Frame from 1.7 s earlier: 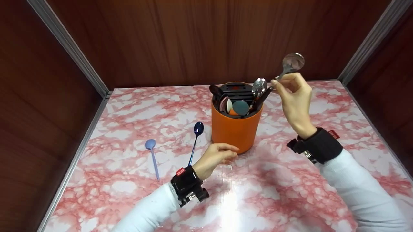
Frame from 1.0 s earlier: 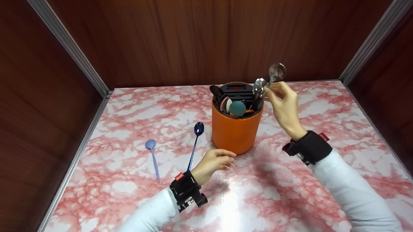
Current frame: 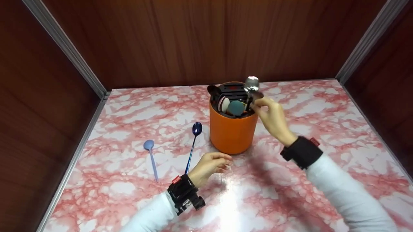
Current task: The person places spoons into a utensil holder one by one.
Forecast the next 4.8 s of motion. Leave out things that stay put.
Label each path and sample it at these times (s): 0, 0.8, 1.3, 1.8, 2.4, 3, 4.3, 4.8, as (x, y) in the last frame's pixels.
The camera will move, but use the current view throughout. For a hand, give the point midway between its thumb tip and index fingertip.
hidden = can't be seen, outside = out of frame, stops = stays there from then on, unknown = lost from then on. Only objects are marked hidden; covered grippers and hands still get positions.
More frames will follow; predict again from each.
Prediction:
steel spoon with dark handle: (254, 99) (249, 106) stops
left hand: (234, 158) (228, 156) (221, 155) (214, 154) (203, 142) (197, 138) (198, 144) (202, 144)
right hand: (257, 102) (267, 107) (268, 119) (265, 132) (263, 146) (263, 153) (264, 156) (258, 158)

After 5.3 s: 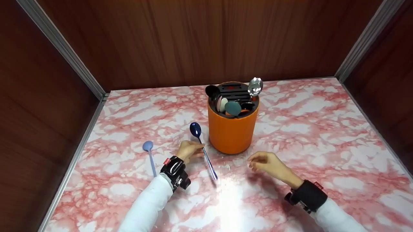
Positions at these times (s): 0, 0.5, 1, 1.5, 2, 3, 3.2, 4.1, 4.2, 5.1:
shiny dark blue metal spoon: (204, 150) (209, 152) (215, 155) (217, 157) (220, 155) (222, 148) (222, 146) (220, 136) (220, 135) (207, 105)
left hand: (207, 144) (211, 146) (216, 148) (219, 149) (222, 148) (223, 141) (223, 139) (221, 129) (221, 127) (210, 100)
right hand: (253, 160) (247, 163) (238, 168) (234, 170) (236, 170) (241, 166) (242, 165) (241, 156) (240, 154) (247, 155)

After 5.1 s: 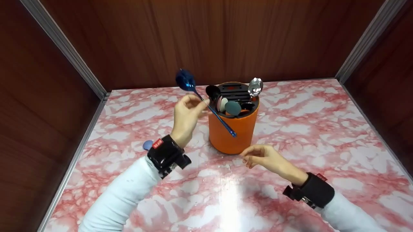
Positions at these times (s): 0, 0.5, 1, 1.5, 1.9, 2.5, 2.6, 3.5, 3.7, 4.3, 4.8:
shiny dark blue metal spoon: (207, 105) (202, 85) (208, 86) (217, 96) (218, 102) stops
lavender plastic spoon: (148, 145) (148, 145) (148, 145) (148, 145) (148, 145) (148, 145) (148, 145) (153, 157) stops
left hand: (210, 100) (206, 82) (213, 85) (221, 94) (214, 97) (178, 113) (174, 117) (154, 143) (154, 145) (151, 148) (153, 148)
right hand: (247, 155) (252, 158) (253, 160) (252, 160) (252, 160) (252, 162) (252, 162) (258, 165) stops

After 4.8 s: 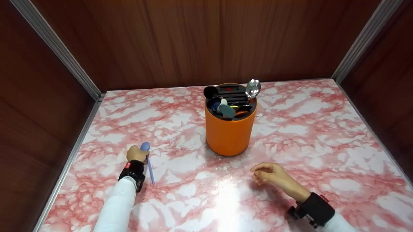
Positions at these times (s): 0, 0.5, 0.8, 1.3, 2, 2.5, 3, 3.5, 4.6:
lavender plastic spoon: (149, 164) (163, 159) (174, 159) (191, 156) (209, 160) (219, 164) (219, 164) (220, 160) (222, 146)
left hand: (149, 151) (164, 147) (175, 145) (191, 143) (207, 148) (216, 151) (217, 152) (218, 148) (219, 130)
right hand: (256, 170) (254, 170) (253, 170) (248, 170) (239, 172) (232, 173) (230, 174) (232, 172) (235, 158)

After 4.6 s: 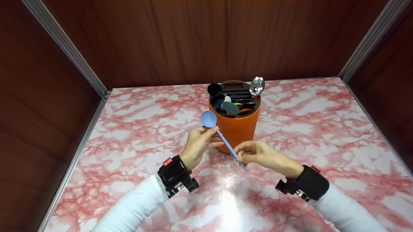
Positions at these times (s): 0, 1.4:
lavender plastic spoon: (225, 142) (222, 82)
left hand: (222, 127) (219, 66)
right hand: (238, 155) (239, 108)

